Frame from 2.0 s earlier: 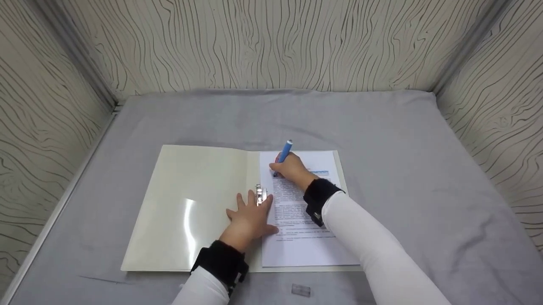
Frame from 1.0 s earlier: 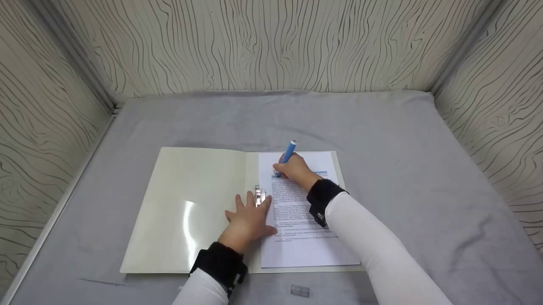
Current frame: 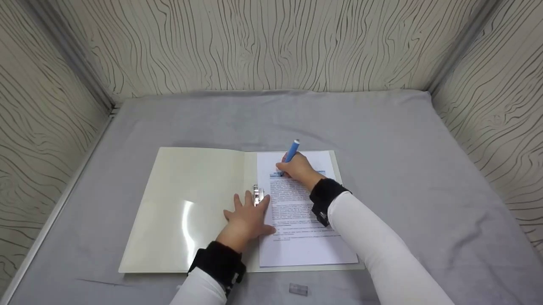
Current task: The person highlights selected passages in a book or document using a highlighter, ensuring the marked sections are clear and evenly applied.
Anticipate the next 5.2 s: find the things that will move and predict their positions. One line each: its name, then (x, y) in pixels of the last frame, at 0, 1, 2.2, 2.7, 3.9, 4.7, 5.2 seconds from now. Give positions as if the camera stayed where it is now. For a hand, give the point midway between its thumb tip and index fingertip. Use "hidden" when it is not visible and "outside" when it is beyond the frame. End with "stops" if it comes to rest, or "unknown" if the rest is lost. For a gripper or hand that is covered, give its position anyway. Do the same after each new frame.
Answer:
blue highlighter: (290, 156) (295, 156) (301, 156) (301, 156) (305, 156) (309, 156) (312, 156)
right hand: (287, 173) (291, 172) (297, 172) (297, 172) (301, 173) (306, 172) (307, 172)

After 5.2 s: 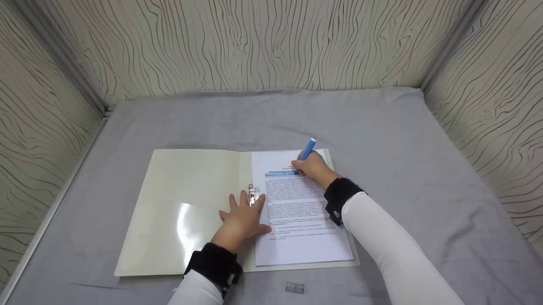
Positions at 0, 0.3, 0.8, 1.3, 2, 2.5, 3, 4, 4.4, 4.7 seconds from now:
blue highlighter: (306, 154) (308, 154) (308, 154) (310, 154) (312, 153) (314, 153) (315, 154) (318, 154) stops
right hand: (302, 171) (304, 171) (305, 171) (307, 171) (308, 171) (310, 171) (311, 171) (314, 170) stops

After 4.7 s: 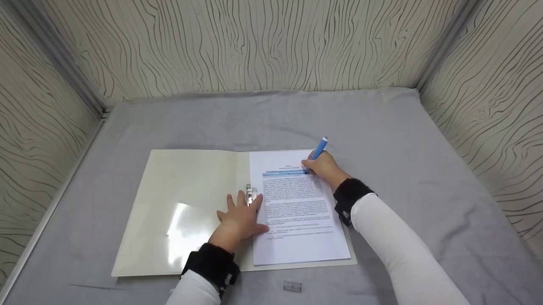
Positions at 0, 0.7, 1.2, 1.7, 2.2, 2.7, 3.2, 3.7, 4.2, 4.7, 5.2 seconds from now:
blue highlighter: (316, 153) (319, 153) (318, 153) (320, 153) (321, 153) (324, 153) (325, 153) (328, 152) (330, 152) (334, 150) (286, 156)
right hand: (313, 170) (314, 170) (315, 170) (316, 170) (317, 170) (319, 169) (321, 169) (323, 169) (325, 169) (326, 166) (281, 172)

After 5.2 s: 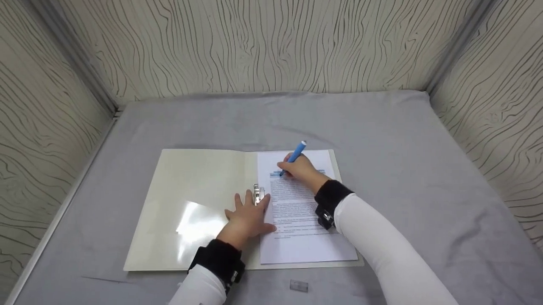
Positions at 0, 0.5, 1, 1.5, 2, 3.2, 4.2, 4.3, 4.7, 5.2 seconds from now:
blue highlighter: (294, 157) (281, 158) (279, 158) (281, 158) (282, 157) (284, 158) (287, 158) stops
right hand: (289, 172) (277, 175) (275, 175) (277, 175) (278, 174) (282, 175) (284, 175) stops

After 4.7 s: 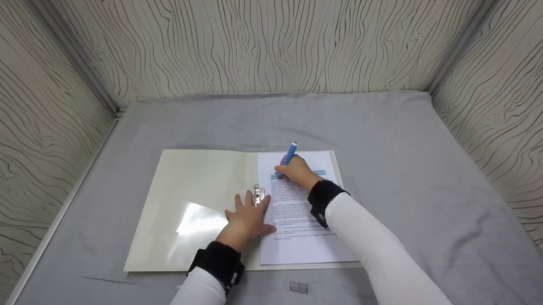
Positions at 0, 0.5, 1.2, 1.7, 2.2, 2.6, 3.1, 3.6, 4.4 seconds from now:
blue highlighter: (288, 158) (290, 158) (293, 158) (294, 158) (295, 158) (296, 158) (298, 158) stops
right hand: (285, 175) (287, 176) (289, 176) (290, 176) (292, 176) (292, 176) (294, 176) stops

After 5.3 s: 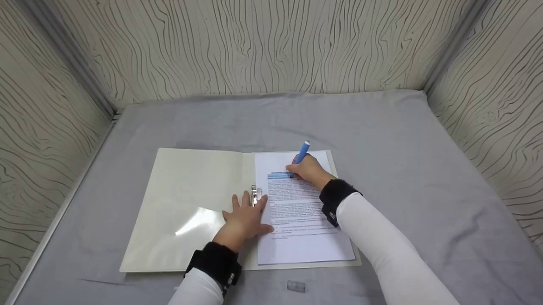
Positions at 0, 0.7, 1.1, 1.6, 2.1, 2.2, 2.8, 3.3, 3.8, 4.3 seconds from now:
blue highlighter: (300, 157) (302, 157) (303, 157) (305, 157) (306, 157) (307, 157) (308, 157) (311, 157) stops
right hand: (296, 176) (299, 175) (300, 175) (301, 176) (302, 175) (303, 175) (304, 175) stops

